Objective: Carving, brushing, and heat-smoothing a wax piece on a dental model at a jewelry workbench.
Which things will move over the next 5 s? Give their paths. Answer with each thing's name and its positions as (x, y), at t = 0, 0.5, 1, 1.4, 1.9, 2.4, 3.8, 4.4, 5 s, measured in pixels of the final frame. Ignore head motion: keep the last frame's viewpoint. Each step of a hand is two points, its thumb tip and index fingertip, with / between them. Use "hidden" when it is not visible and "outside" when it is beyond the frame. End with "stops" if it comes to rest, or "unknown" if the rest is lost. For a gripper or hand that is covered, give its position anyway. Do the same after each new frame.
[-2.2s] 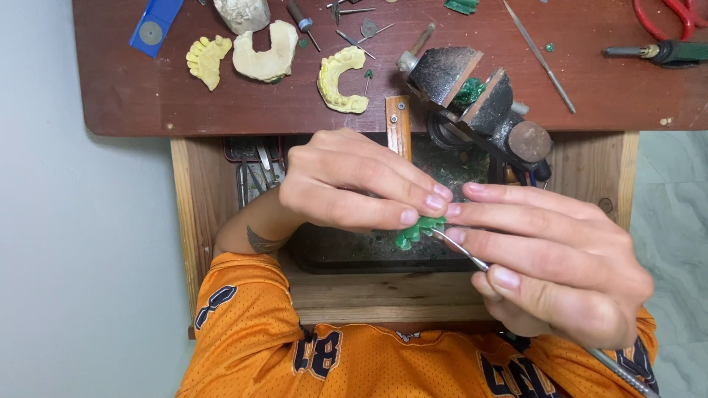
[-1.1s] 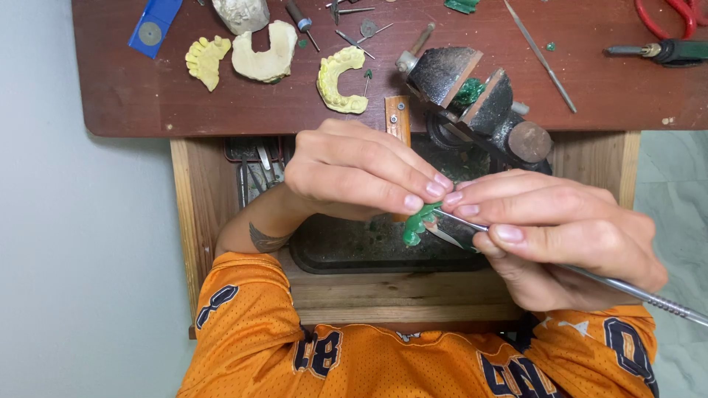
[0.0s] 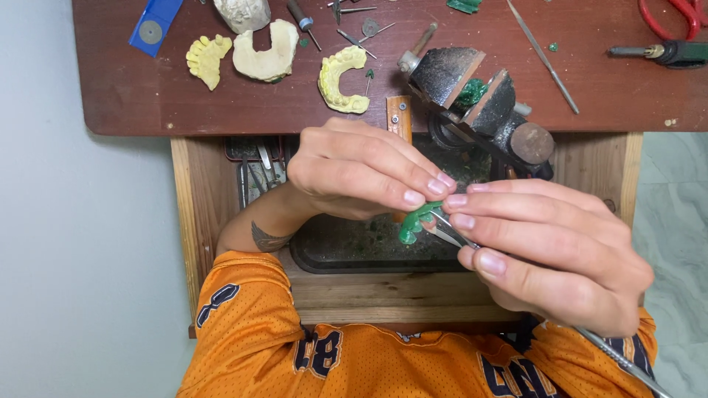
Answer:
metal wax carving tool: (553, 310) (579, 256) (578, 268) (573, 311) (575, 309) (533, 311) (573, 290) (571, 299) (574, 270)
left hand: (422, 202)/(417, 205) (423, 205)/(423, 205) (427, 205)/(423, 204) (423, 214)/(415, 210) (429, 214)/(426, 201) (426, 205)/(426, 199) (420, 215)/(420, 216) stops
right hand: (456, 261)/(482, 258) (472, 238)/(517, 237) (473, 245)/(515, 240) (460, 264)/(494, 268) (460, 253)/(490, 259) (455, 278)/(471, 272) (466, 259)/(499, 262) (455, 265)/(489, 260) (463, 251)/(502, 247)

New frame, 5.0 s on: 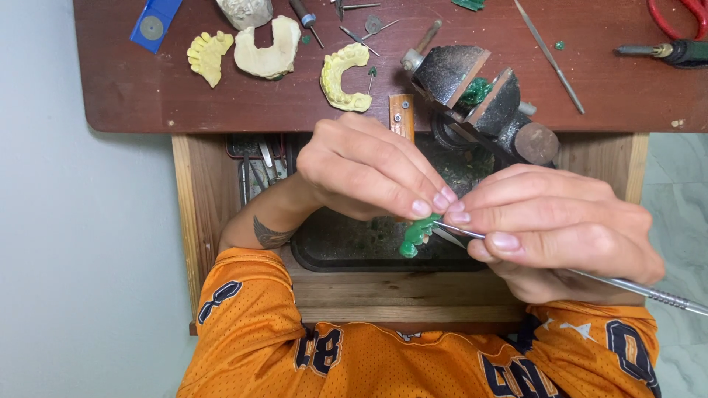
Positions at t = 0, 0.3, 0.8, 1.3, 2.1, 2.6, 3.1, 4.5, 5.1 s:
green wax teeth piece: (417, 233) (415, 230) (412, 232) (411, 227) (406, 217) (418, 207) (443, 164) (440, 202) (436, 205)
metal wax carving tool: (577, 272) (574, 291) (546, 315) (514, 304) (536, 300) (497, 292) (561, 274) (564, 307) (531, 309)
left hand: (421, 214)/(421, 214) (425, 215)/(422, 212) (423, 215)/(422, 214) (421, 209)/(417, 208) (418, 213)/(424, 205) (418, 204)/(422, 193) (431, 194)/(426, 179) (432, 198)/(430, 199) (427, 202)/(427, 200)
right hand: (464, 251)/(505, 248) (470, 257)/(496, 262) (463, 282)/(477, 283) (448, 276)/(466, 278) (463, 275)/(473, 271) (444, 263)/(447, 262) (461, 210)/(493, 221) (455, 243)/(497, 265) (446, 252)/(472, 274)

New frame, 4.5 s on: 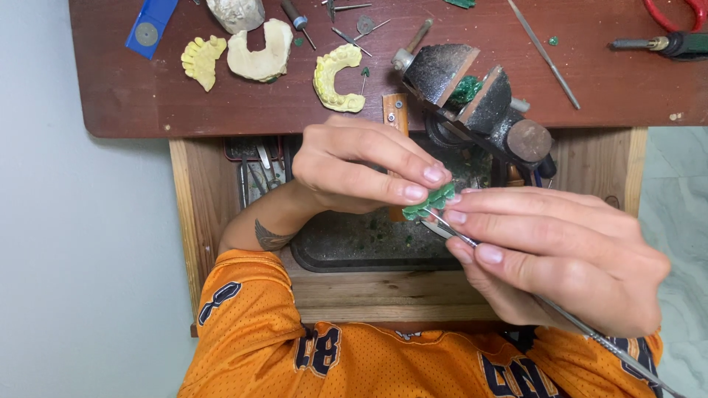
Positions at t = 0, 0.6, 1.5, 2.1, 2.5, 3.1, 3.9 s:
green wax teeth piece: (430, 202) (426, 205) (432, 205) (430, 208) (433, 203) (437, 199) (446, 186)
metal wax carving tool: (553, 306) (520, 308) (542, 313) (548, 310) (553, 306) (562, 300) (543, 304)
left hand: (422, 198)/(420, 199) (417, 202)/(417, 201) (424, 200)/(424, 198) (425, 204)/(419, 203) (422, 201)/(424, 199) (422, 194)/(426, 193) (426, 185)/(435, 185)
right hand: (445, 243)/(486, 264) (436, 252)/(461, 274) (444, 248)/(478, 274) (450, 250)/(487, 273) (448, 246)/(484, 268) (453, 234)/(496, 260) (454, 226)/(482, 251)

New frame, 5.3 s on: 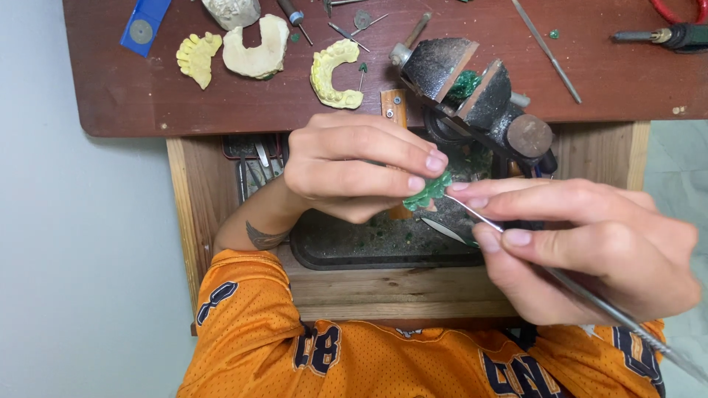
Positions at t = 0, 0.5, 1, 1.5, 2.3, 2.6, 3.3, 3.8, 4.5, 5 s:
green wax teeth piece: (428, 192) (428, 204) (424, 207) (419, 208) (420, 210) (415, 224) (410, 217) (409, 221) (415, 225) (405, 224)
metal wax carving tool: (581, 290) (561, 303) (535, 312) (523, 309) (554, 308) (548, 317) (541, 313) (514, 317) (568, 303) (526, 315)
left hand: (433, 191)/(422, 190) (437, 192)/(434, 190) (423, 194)/(429, 195) (426, 193)/(426, 196) (425, 196)/(420, 198) (416, 218)/(418, 216) (407, 222)/(411, 208) (407, 215)/(413, 212) (417, 219)/(418, 216) (409, 217)/(408, 212)
right hand: (474, 237)/(524, 251) (455, 233)/(492, 258) (447, 255)/(479, 277) (436, 244)/(468, 269) (447, 247)/(480, 257) (437, 262)/(469, 277) (435, 254)/(466, 269) (426, 269)/(454, 277) (450, 262)/(473, 272) (443, 270)/(478, 288)

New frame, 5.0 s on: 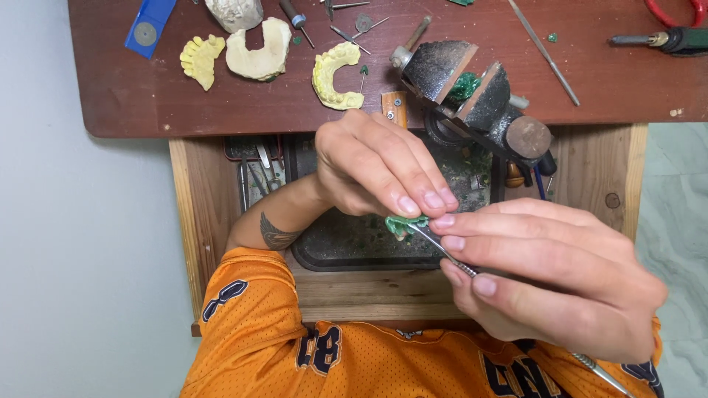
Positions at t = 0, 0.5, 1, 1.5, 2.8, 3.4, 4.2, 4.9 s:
green wax teeth piece: (404, 224) (400, 221) (408, 219) (401, 229) (399, 217) (396, 220) (400, 216) (410, 201)
metal wax carving tool: (525, 316) (501, 313) (565, 290) (520, 316) (539, 298) (519, 308) (547, 270) (538, 303)
left hand: (408, 218)/(407, 213) (405, 213)/(399, 212) (412, 211)/(411, 210) (403, 218)/(399, 218) (405, 208)/(400, 207) (403, 210)/(399, 211) (410, 209)/(403, 206) (418, 197)/(415, 193)
right hand: (442, 270)/(477, 288) (431, 284)/(455, 284) (444, 250)/(500, 267) (435, 274)/(467, 288) (432, 247)/(475, 268) (421, 250)/(457, 275) (440, 241)/(489, 247) (441, 245)/(465, 255)

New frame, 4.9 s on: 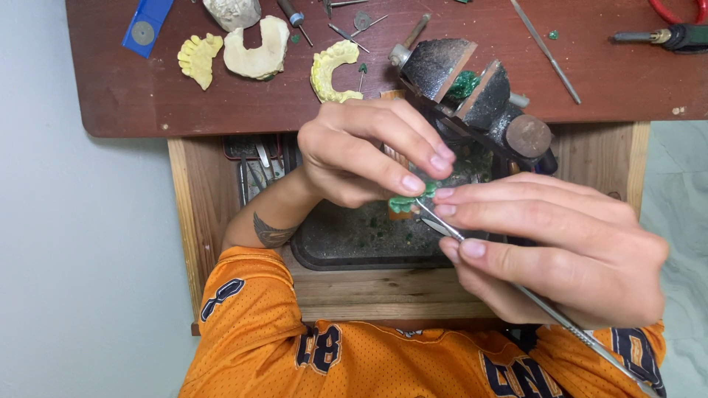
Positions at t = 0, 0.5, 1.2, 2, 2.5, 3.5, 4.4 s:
green wax teeth piece: (410, 200) (407, 210) (416, 208) (422, 207) (418, 200) (422, 209) (408, 215)
metal wax carving tool: (538, 301) (555, 292) (534, 306) (557, 301) (531, 304) (559, 301) (533, 296)
right hand: (441, 244)/(465, 254) (448, 255)/(503, 267) (445, 250)/(486, 273) (459, 249)/(508, 269) (446, 244)/(483, 263) (462, 250)/(503, 265) (440, 251)/(475, 274)

